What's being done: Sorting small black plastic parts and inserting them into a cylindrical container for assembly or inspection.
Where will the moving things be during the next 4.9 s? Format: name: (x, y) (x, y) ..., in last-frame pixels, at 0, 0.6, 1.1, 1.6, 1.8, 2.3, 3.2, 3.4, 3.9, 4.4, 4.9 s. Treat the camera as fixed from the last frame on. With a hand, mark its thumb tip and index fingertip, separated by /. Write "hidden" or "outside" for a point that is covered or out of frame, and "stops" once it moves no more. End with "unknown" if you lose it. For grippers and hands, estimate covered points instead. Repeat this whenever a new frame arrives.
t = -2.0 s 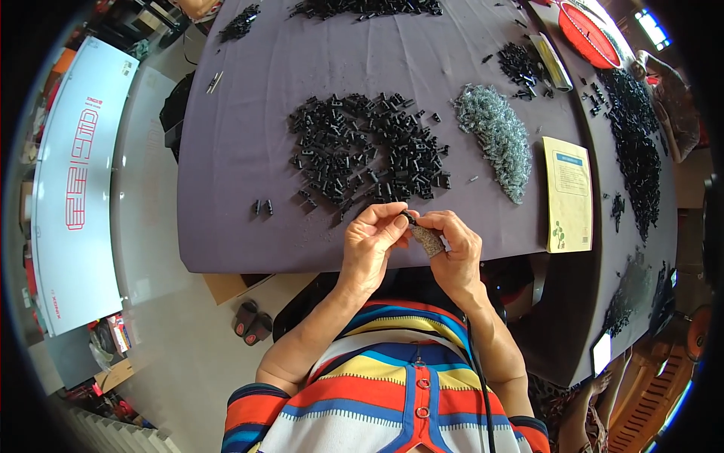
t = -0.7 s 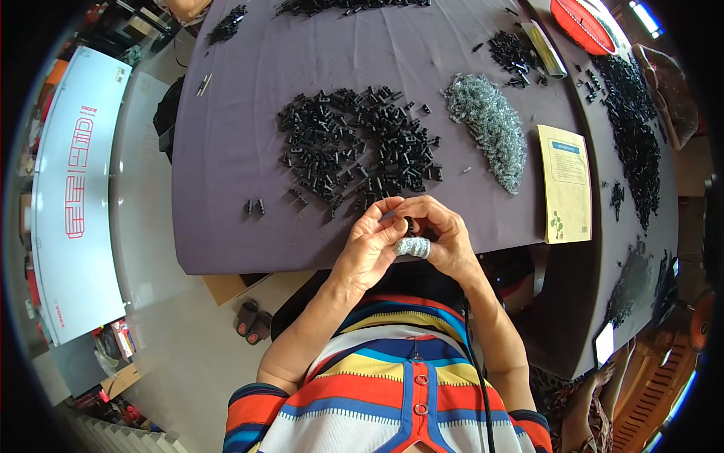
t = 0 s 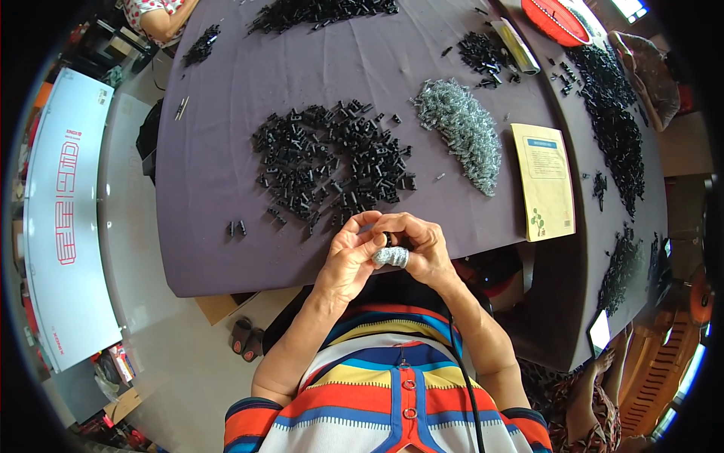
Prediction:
small black plastic part: (390, 239) (391, 241) (324, 239) (268, 236) (249, 235) stops
left hand: (381, 234)/(377, 213) (384, 239)/(379, 218) (288, 236)/(282, 231) (274, 218)/(269, 207) (332, 205)/(298, 172) (366, 195)/(339, 151) (366, 141)/(334, 101) (359, 134)/(326, 94) (408, 152)/(377, 109) (371, 157)/(346, 113) (368, 198)/(353, 155)
right hand: (377, 252)/(380, 232) (410, 229)/(404, 202) (457, 188)/(450, 177) (451, 188)/(451, 181) (450, 188)/(450, 182) (443, 184)/(447, 180) (446, 188)/(449, 182) stops

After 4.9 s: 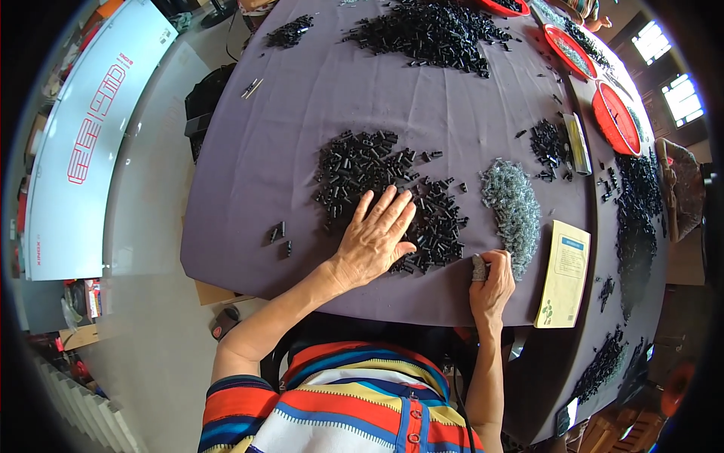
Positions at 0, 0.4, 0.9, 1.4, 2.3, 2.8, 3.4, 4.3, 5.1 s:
left hand: (412, 250)/(413, 206) (388, 249)/(386, 233) (403, 245)/(406, 231) (434, 265)/(440, 219) (446, 253)/(433, 188) (410, 287)/(404, 232) (390, 288)/(387, 244) (289, 230)/(289, 218) (412, 262)/(401, 207)

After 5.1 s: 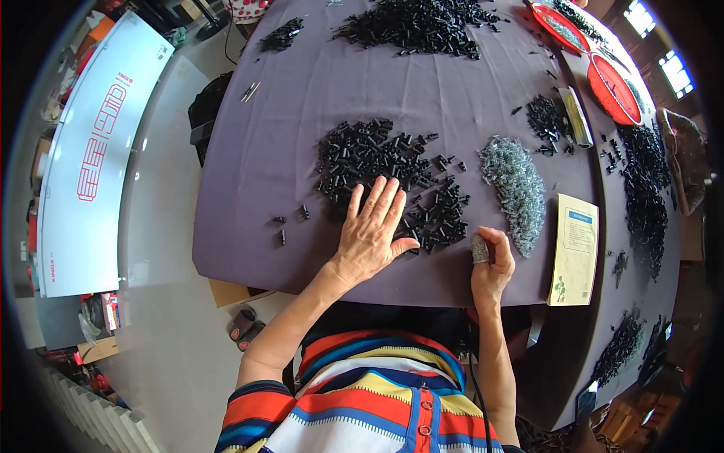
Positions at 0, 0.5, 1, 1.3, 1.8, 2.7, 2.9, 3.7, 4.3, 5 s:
left hand: (417, 245)/(402, 192) (435, 228)/(417, 174) (405, 205)/(384, 166) (403, 187)/(383, 151) (393, 169)/(374, 130) (301, 208)/(299, 205) (331, 211)/(328, 189) (361, 229)/(361, 217) (358, 238)/(359, 225) (380, 249)/(376, 226)

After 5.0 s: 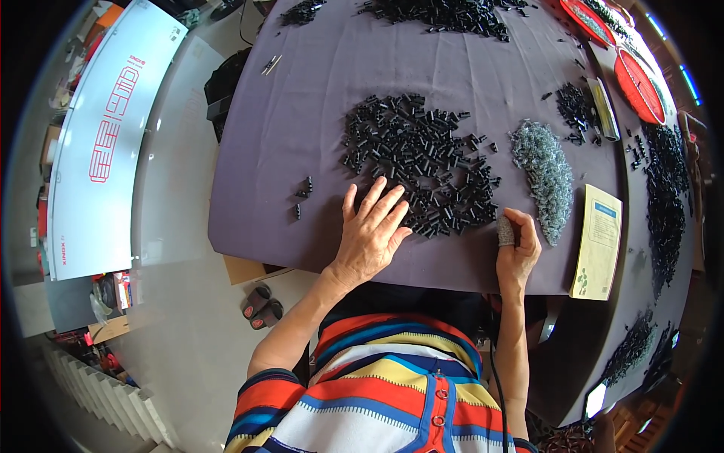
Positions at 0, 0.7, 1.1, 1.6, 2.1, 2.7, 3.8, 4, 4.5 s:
left hand: (406, 228)/(402, 204) (388, 226)/(389, 213) (378, 210)/(377, 197) (387, 203)/(385, 192) (385, 197)/(385, 186) (365, 189)/(369, 179) (386, 187)/(387, 178) (424, 206)/(427, 194) (441, 213)/(446, 207)
right hand: (505, 228)/(507, 212) (505, 226)/(506, 212) (505, 227)/(506, 212) (503, 227)/(505, 212) (503, 228)/(504, 212) (504, 228)/(504, 212) (503, 229)/(504, 213) (504, 231)/(504, 215) (459, 247)/(463, 231)

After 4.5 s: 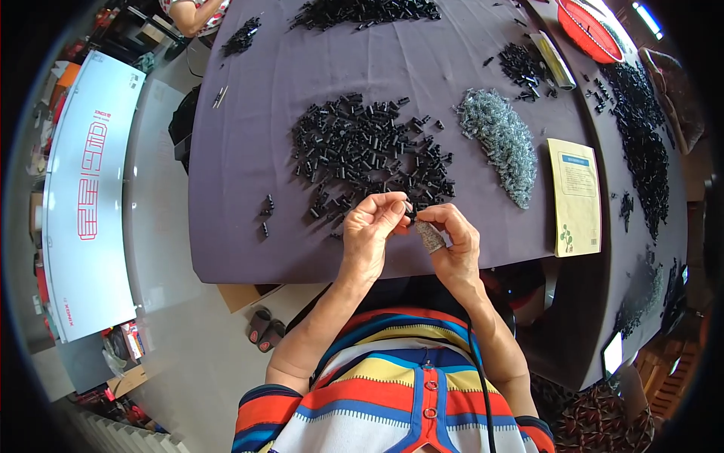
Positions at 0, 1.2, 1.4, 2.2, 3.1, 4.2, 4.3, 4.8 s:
small black plastic part: (409, 212) (326, 227) (326, 227) (364, 220) (420, 218) (424, 216) stops
left hand: (397, 202)/(402, 195) (315, 225)/(319, 218) (314, 223)/(317, 216) (354, 215)/(360, 206) (411, 213)/(416, 200) (414, 214)/(414, 205) (416, 215)/(416, 206) (422, 221)/(421, 212)
right hand: (425, 231)/(423, 214) (398, 243)/(383, 230) (375, 241)/(364, 230) (443, 198)/(443, 194) (430, 223)/(428, 221) (435, 234)/(435, 223) (437, 234)/(435, 224) (441, 237)/(437, 224)

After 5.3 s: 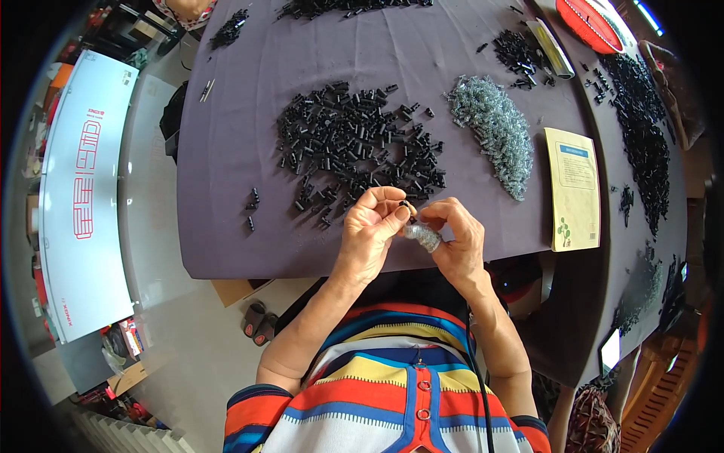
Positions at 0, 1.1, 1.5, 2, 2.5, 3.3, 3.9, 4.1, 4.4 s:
small black plastic part: (407, 208) (413, 216) (415, 219) (406, 224) hidden hidden (300, 206) (288, 211) (264, 223)
left hand: (404, 208)/(400, 192) (416, 228)/(413, 203) (409, 219)/(404, 198) (391, 218)/(397, 210) (307, 221)/(301, 214) (282, 217)/(278, 209) (302, 208)/(297, 202) (303, 209)/(297, 202) (370, 223)/(369, 217)
right hand: (419, 231)/(425, 211) (410, 241)/(417, 221) (411, 244)/(418, 208) (487, 182)/(482, 164) (489, 170)/(479, 153) (487, 182)/(480, 158) (496, 187)/(493, 163) (494, 190)/(489, 165) (479, 171)/(471, 161)

